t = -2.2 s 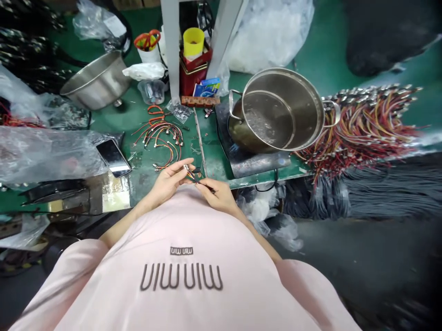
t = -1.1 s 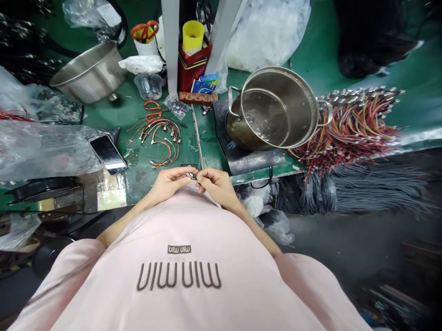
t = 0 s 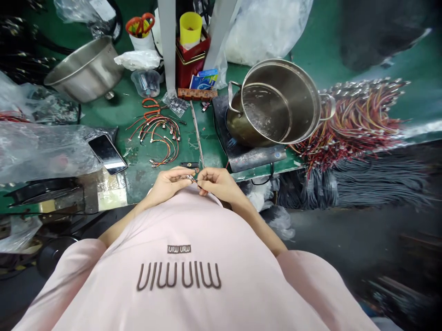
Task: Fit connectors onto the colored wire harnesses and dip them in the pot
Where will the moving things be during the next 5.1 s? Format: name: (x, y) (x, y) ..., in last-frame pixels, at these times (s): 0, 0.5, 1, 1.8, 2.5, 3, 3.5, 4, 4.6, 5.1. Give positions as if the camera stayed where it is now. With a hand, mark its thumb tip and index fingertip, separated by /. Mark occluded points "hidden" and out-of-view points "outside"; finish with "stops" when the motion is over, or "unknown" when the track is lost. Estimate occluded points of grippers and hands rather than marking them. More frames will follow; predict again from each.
left hand: (193, 183)/(195, 173) (192, 182)/(195, 172) (190, 181)/(193, 171) (191, 182)/(193, 173) (187, 177)/(190, 171) (186, 174)/(188, 170) (186, 175)/(188, 172) (183, 171)/(184, 171) (187, 175)/(186, 174) (187, 174)/(186, 175)

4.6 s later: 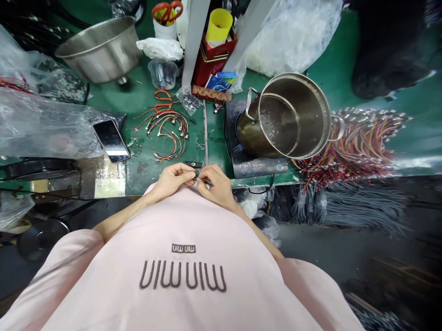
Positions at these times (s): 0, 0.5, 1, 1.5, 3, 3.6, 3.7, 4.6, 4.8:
left hand: (196, 175)/(194, 173) (196, 174)/(193, 174) (192, 170)/(193, 168) (194, 173)/(192, 176) (195, 166)/(187, 175) (194, 164)/(187, 174) (194, 164)/(187, 174) (193, 167)/(187, 177) (194, 167)/(187, 177)

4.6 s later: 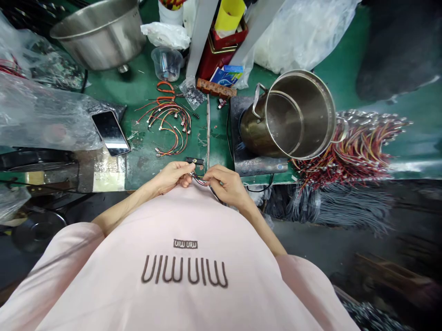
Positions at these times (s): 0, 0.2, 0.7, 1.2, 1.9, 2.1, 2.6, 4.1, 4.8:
red, yellow and black wire harness: (202, 182) (202, 181) (196, 177) (194, 176) (196, 180) (195, 178) (193, 177) (201, 176) (225, 151)
left hand: (197, 164)/(190, 174) (198, 164)/(190, 173) (198, 165)/(189, 173) (196, 163)/(191, 168) (194, 165)/(192, 171) (195, 166)/(192, 173) (194, 164)/(189, 172) (195, 178)/(197, 171) (182, 165)/(181, 159)
right hand: (211, 178)/(202, 183) (206, 179)/(200, 181) (201, 177)/(198, 180) (200, 176)/(197, 178) (204, 178)/(197, 180) (202, 178)/(198, 181) (199, 176)/(197, 179) (205, 179)/(202, 182) (221, 155)/(216, 153)

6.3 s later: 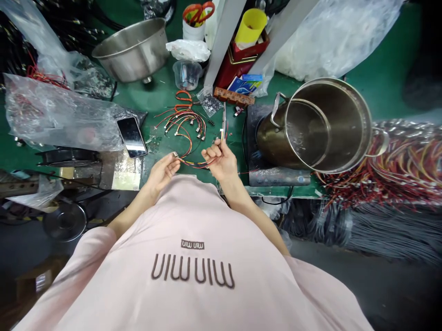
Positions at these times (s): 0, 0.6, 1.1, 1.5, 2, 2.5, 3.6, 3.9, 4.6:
red, yellow and black wire harness: (197, 165) (203, 167) (217, 182) (214, 174) (215, 174) (216, 182) (213, 184) (208, 185) (217, 188)
left hand: (174, 156)/(176, 156) (196, 153)/(198, 156) (205, 161)/(208, 163) (210, 173)/(210, 175) (208, 169)/(212, 168) (206, 168)/(204, 164) (206, 177)/(206, 174) (207, 179)/(205, 176) (205, 172)/(200, 175)
right hand: (221, 137)/(215, 144) (225, 147)/(217, 164) (272, 177)/(278, 166) (212, 178)/(204, 164) (210, 175)/(209, 181) (213, 185)/(213, 183) (213, 186)/(214, 189) (209, 186)/(212, 189) (218, 182)/(216, 184)

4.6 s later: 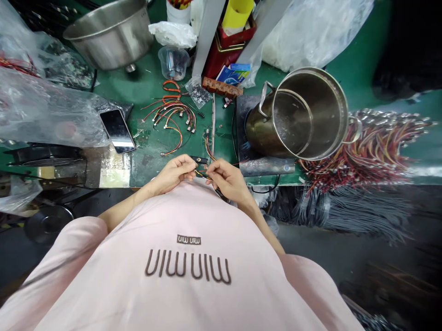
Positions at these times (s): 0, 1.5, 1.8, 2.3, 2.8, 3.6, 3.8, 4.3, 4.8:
red, yellow and black wire harness: (209, 179) (207, 177) (208, 178) (206, 175) (204, 173) (199, 176) (195, 176) (178, 181) (169, 186)
left hand: (197, 164)/(192, 167) (197, 170)/(200, 164) (198, 170)/(201, 164) (198, 170)/(199, 164) (197, 169)/(199, 164) (189, 171)/(192, 168) (186, 174)/(188, 169) (170, 180)/(173, 178) (158, 184)/(164, 181)
right hand: (210, 174)/(208, 175) (203, 174)/(200, 177) (206, 173)/(201, 175) (208, 172)/(205, 176) (206, 173)/(202, 176) (203, 176)/(197, 179) (198, 178)/(195, 181) (179, 180)/(180, 183) (169, 183)/(171, 185)

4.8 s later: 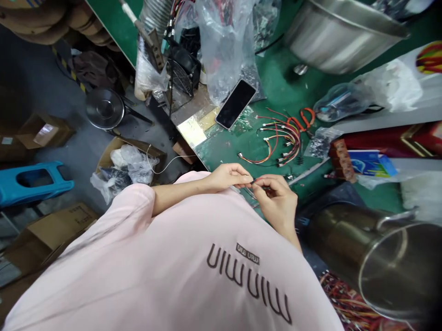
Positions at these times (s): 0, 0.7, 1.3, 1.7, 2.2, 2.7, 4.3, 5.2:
red, yellow and black wire harness: (252, 187) (279, 195) (283, 198) (288, 201) (286, 205) (288, 202) (305, 225) (315, 221)
left hand: (255, 179)/(248, 178) (275, 178)/(268, 180) (291, 177)/(277, 184) (295, 185)/(279, 189) (300, 189)/(277, 192) (308, 196)/(277, 193) unknown
right hand: (254, 185)/(252, 187) (272, 193)/(271, 191) (280, 205)/(282, 203) (282, 205)/(280, 206) (279, 205)/(280, 205) (283, 204)/(285, 201) (304, 227)/(298, 229) (317, 227)/(317, 227)

